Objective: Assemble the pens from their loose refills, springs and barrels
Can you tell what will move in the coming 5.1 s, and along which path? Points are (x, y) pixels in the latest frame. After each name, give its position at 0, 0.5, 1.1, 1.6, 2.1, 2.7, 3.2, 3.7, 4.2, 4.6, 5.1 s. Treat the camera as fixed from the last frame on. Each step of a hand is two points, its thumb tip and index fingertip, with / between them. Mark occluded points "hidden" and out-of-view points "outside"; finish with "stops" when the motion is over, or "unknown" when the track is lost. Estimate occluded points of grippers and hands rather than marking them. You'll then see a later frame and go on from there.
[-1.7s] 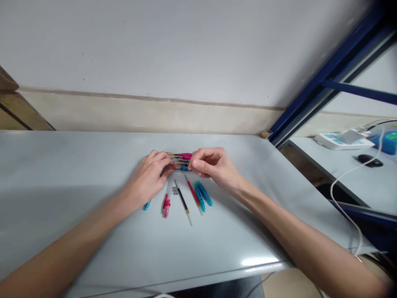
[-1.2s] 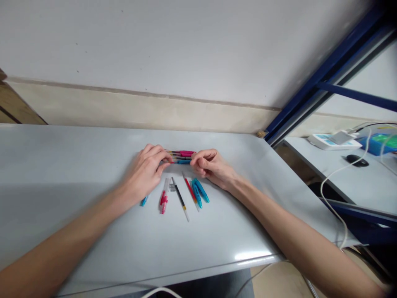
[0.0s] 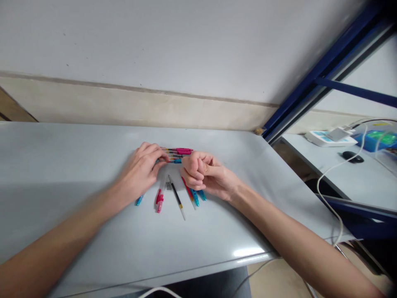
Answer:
blue pen grip section: (177, 161) (177, 161) (177, 161) (177, 161) (177, 161) (177, 161) (180, 157) (181, 158) (182, 155) (189, 152) (199, 147)
left hand: (165, 160)/(168, 163) (166, 159)/(168, 164) (165, 160)/(168, 163) (164, 160)/(168, 164) (165, 160)/(167, 163) (164, 160)/(167, 164) (161, 156)/(167, 159) (157, 156)/(168, 162) (157, 156)/(167, 157) (159, 157)/(166, 162) (166, 157)/(170, 159)
right hand: (197, 162)/(196, 173) (198, 167)/(199, 177) (201, 171)/(202, 181) (200, 167)/(200, 179) (202, 171)/(201, 184) (200, 171)/(201, 183) (185, 159)/(181, 158) (191, 157)/(187, 160) (174, 157)/(172, 152) (177, 157)/(173, 161) (181, 155)/(177, 160)

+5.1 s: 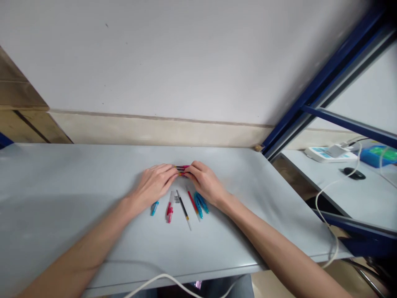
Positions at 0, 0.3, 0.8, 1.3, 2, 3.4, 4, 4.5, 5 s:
blue pen grip section: (202, 166) (207, 164) (190, 190) (186, 201) (207, 195) (207, 200) stops
clear barrel with blue clip: hidden hidden hidden hidden hidden (144, 196) (155, 204) stops
red ink refill: hidden (177, 161) (180, 161) (178, 159) (184, 161) (184, 204) stops
clear barrel with black clip: hidden (172, 169) (172, 169) (172, 169) (172, 169) (172, 169) (184, 168) (179, 167) hidden
left hand: (176, 174)/(178, 176) (165, 165)/(167, 169) (167, 166)/(169, 171) (166, 165)/(168, 170) (172, 169)/(174, 172) (160, 180)/(158, 183) (179, 173)/(181, 168) (179, 168)/(176, 174) (179, 172)/(179, 174)
right hand: (188, 173)/(184, 177) (202, 163)/(200, 169) (178, 194)/(176, 194) (174, 209)/(174, 214) (203, 185)/(204, 192) (190, 175)/(194, 183) (188, 171)/(190, 173) (192, 168)/(187, 168) (188, 172)/(184, 172)

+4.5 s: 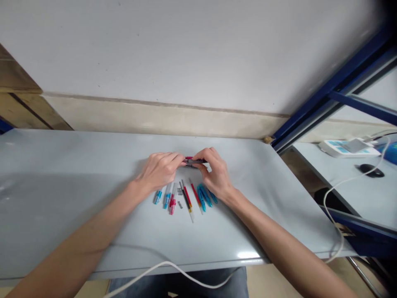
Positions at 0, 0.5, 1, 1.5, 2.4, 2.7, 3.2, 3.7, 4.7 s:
black pen grip section: (196, 162) (202, 168) (195, 168) hidden hidden (186, 187) (217, 171) (218, 190) (218, 190)
clear barrel with black clip: (184, 162) hidden hidden hidden hidden hidden hidden hidden (147, 194)
red ink refill: hidden hidden hidden hidden (186, 150) (186, 151) (186, 151) (192, 153) (196, 195)
left hand: (182, 160)/(179, 166) (183, 164)/(183, 166) (184, 166)/(183, 171) (176, 162)/(179, 167) (167, 157)/(172, 160) (169, 156)/(173, 160) (169, 157)/(172, 161) (178, 161)/(180, 163) (162, 173)/(155, 175)
right hand: (197, 161)/(192, 161) (192, 165)/(188, 165) (193, 167)/(189, 170) (199, 162)/(195, 166) (186, 193)/(180, 200) (190, 190)/(178, 203) (214, 168)/(212, 173) (203, 159)/(198, 157) (218, 158)/(222, 166)

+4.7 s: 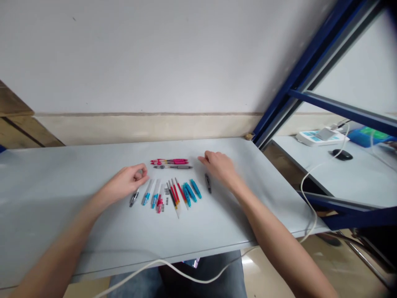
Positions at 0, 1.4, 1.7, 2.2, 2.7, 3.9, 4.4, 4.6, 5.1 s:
black pen grip section: (183, 167) (176, 166) (182, 164) (185, 164) (178, 169) (184, 165) (198, 160) (204, 158) (179, 187)
black ink refill: hidden hidden hidden hidden hidden hidden (173, 163) (167, 155) (169, 160)
left hand: (150, 176)/(143, 179) (165, 164)/(167, 169) (157, 166)/(166, 170) (163, 168)/(168, 173) (160, 169)/(168, 174) (165, 169)/(172, 168) (153, 171)/(164, 172) (148, 164)/(154, 167) (155, 166)/(161, 169)
right hand: (201, 157)/(206, 164) (180, 160)/(182, 172) (178, 161)/(178, 166) (178, 165)/(177, 167) (180, 169)/(173, 171) (189, 164)/(180, 168) (194, 156)/(191, 161) (195, 153)/(194, 159) (169, 192)/(169, 195)

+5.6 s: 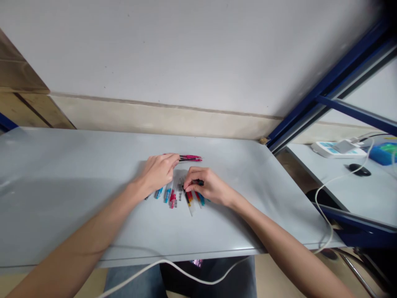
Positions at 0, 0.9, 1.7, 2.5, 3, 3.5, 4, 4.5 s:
black pen grip section: (198, 182) (214, 179) (215, 183) hidden hidden hidden hidden hidden
clear barrel with black clip: hidden hidden hidden (139, 182) (146, 194) stops
black ink refill: (187, 158) (191, 155) (197, 158) (191, 192) stops
clear barrel with pink clip: hidden hidden hidden (172, 157) (177, 159) (183, 155) (180, 161) (184, 166)
left hand: (171, 164)/(178, 167) (178, 162)/(182, 163) (187, 166)/(194, 158) (157, 166)/(147, 167) (176, 151)/(175, 153) (180, 162)/(183, 154) (174, 163)/(174, 169) (177, 167)/(175, 175)
right hand: (186, 187)/(185, 192) (213, 169)/(217, 176) (208, 152)/(205, 157) (204, 160)/(199, 159) (194, 163)/(194, 163) (197, 158)/(194, 162) (196, 158)/(194, 166) (193, 165)/(192, 168)

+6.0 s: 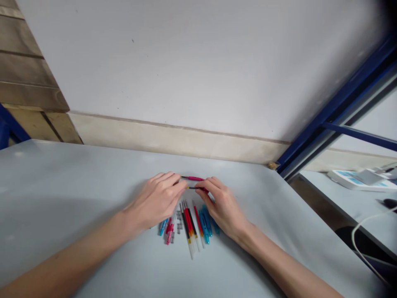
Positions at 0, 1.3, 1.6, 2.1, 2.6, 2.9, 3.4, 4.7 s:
pink pen grip section: (202, 190) hidden (194, 208) (191, 214) (223, 184) (227, 203) hidden (224, 208)
black ink refill: (192, 188) (181, 170) (182, 171) (182, 172) (180, 171) (182, 173) (191, 172) (181, 223)
left hand: (180, 189)/(181, 193) (165, 174)/(163, 182) (166, 175)/(163, 184) (168, 176)/(165, 185) (165, 175)/(164, 183) (167, 176)/(164, 184) (180, 178)/(177, 188) unknown
right hand: (199, 188)/(194, 192) (191, 203)/(186, 211) (180, 212)/(182, 216) (179, 215)/(176, 225) (222, 183)/(214, 185) (221, 191)/(219, 197) (203, 177)/(197, 173) unknown

